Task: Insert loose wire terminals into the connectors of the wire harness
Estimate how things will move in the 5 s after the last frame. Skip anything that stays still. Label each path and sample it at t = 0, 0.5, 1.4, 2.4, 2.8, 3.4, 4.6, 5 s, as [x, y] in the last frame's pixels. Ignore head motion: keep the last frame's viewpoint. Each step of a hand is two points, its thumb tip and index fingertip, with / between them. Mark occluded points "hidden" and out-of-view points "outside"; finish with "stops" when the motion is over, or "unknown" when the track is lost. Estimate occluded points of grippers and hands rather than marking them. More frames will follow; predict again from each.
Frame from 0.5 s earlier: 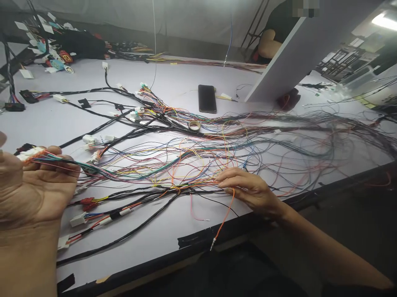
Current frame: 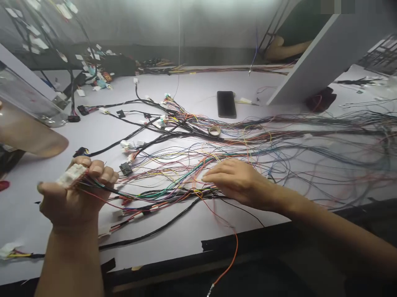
large white multi-pin connector: [72, 176] [45, 205] [95, 182] [127, 166] [138, 172] [141, 173] [121, 166] [115, 164]
thin dark wire with metal terminal: hidden hidden [108, 132] [153, 131] [164, 140] [168, 130] [144, 159] [142, 162]
left hand: [38, 185]/[83, 168] outside/[59, 195] [77, 193]/[110, 176] [117, 163]/[137, 160] [130, 166]/[143, 170] [138, 168]/[146, 174] [109, 165]/[130, 162] [100, 164]/[124, 160]
right hand: [217, 183]/[204, 184] [141, 171]/[147, 170] [106, 136]/[112, 134] [158, 127]/[149, 126] [168, 123]/[163, 133] [168, 123]/[157, 128] [148, 160]/[146, 163] [146, 162]/[146, 165]

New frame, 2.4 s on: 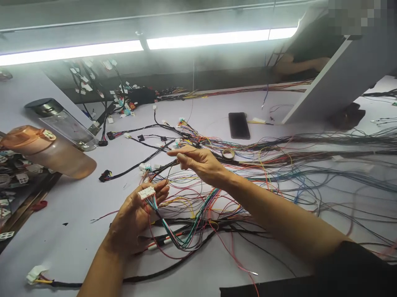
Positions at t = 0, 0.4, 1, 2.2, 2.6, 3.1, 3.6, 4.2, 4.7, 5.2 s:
large white multi-pin connector: [147, 193] [156, 200] [159, 201] [142, 195] [137, 192] [141, 189] [126, 192] [117, 192] [126, 190] [133, 190]
thin dark wire with metal terminal: [172, 163] [181, 167] [185, 156] [163, 187] [161, 190] [161, 191] [167, 180] [172, 170] [170, 174] [163, 183]
left hand: [139, 192]/[155, 186] [151, 195]/[160, 196] [157, 197]/[163, 200] [133, 196]/[150, 189] [125, 194]/[144, 187] [132, 191]/[145, 183] [112, 195]/[132, 186] [103, 195]/[126, 186] [117, 190]/[132, 185] unknown
right hand: [178, 159]/[169, 157] [185, 152]/[180, 160] [185, 151]/[175, 155] [166, 189]/[165, 191] [165, 191]/[164, 194] [166, 191]/[165, 193] [172, 182]/[170, 184] [176, 172]/[174, 173] [172, 177]/[171, 180] [167, 185]/[165, 187]

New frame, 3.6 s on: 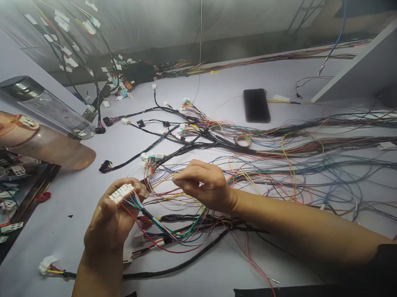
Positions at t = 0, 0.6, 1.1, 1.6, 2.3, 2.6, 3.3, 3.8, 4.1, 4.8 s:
large white multi-pin connector: [122, 194] [109, 194] [122, 190] [131, 190] [142, 191] [144, 193] [149, 191] [149, 191] [149, 191] [154, 189]
thin dark wire with metal terminal: [171, 179] [177, 165] [175, 170] [167, 181] [160, 198] [161, 198] [161, 196] [163, 193] stops
left hand: [102, 201]/[130, 184] [89, 202]/[122, 184] [109, 194]/[131, 181] unknown
right hand: [178, 181]/[175, 183] [182, 167]/[180, 169] [178, 174]/[176, 177] [171, 185]/[169, 184] [170, 201]/[166, 204] [170, 203]/[166, 204] [169, 202]/[167, 201] [171, 194]/[167, 196] [171, 195]/[168, 197] [170, 192]/[169, 198]

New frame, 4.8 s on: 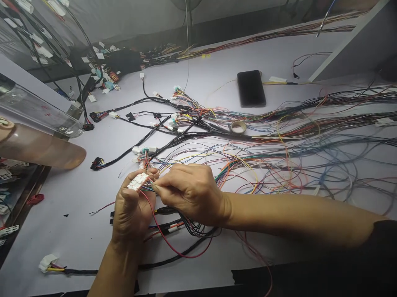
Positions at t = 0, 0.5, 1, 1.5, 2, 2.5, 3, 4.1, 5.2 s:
large white multi-pin connector: [138, 181] [138, 181] [142, 185] [113, 181] [122, 180] [128, 219] stops
thin dark wire with metal terminal: [151, 184] [152, 183] [151, 190] [148, 190] [145, 234] [154, 276] [158, 273] hidden hidden
left hand: [122, 191]/[143, 174] [125, 192]/[145, 175] [136, 192]/[145, 176] [104, 185]/[116, 173] [116, 182]/[124, 173] [97, 213]/[104, 200] [150, 166]/[152, 155] [144, 165]/[142, 157] [141, 172]/[137, 159]
right hand: [158, 184]/[159, 190] [158, 186]/[160, 190] [156, 190]/[160, 194] [154, 189]/[155, 193] [146, 243]/[148, 232] [158, 276]/[159, 270] [163, 271]/[162, 265] [163, 268]/[162, 265] [164, 257]/[161, 262]

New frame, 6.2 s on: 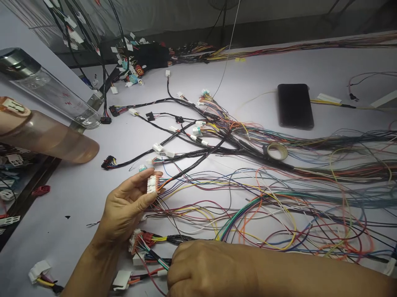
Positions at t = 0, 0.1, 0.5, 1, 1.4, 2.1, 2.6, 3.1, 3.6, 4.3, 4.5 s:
small white connector with orange insert: [152, 185] [152, 185] [153, 185] [153, 184] [154, 182] [155, 178] [154, 177] [156, 180] [155, 171] stops
thin dark wire with metal terminal: hidden hidden hidden hidden outside [161, 295] outside outside [170, 204] [170, 174] [171, 173]
left hand: [155, 192]/[151, 172] [155, 192]/[151, 173] [155, 193]/[153, 174] [156, 190]/[155, 172] [157, 190]/[156, 171] [158, 188]/[155, 170] [158, 186]/[156, 170] [160, 191]/[156, 172] [146, 196]/[153, 189] [148, 185]/[150, 181] [151, 181]/[154, 177]
right hand: outside outside outside outside outside [172, 289]/[172, 291] outside outside/[169, 295] [176, 206]/[175, 209] [174, 176]/[172, 179] [176, 175]/[175, 179]

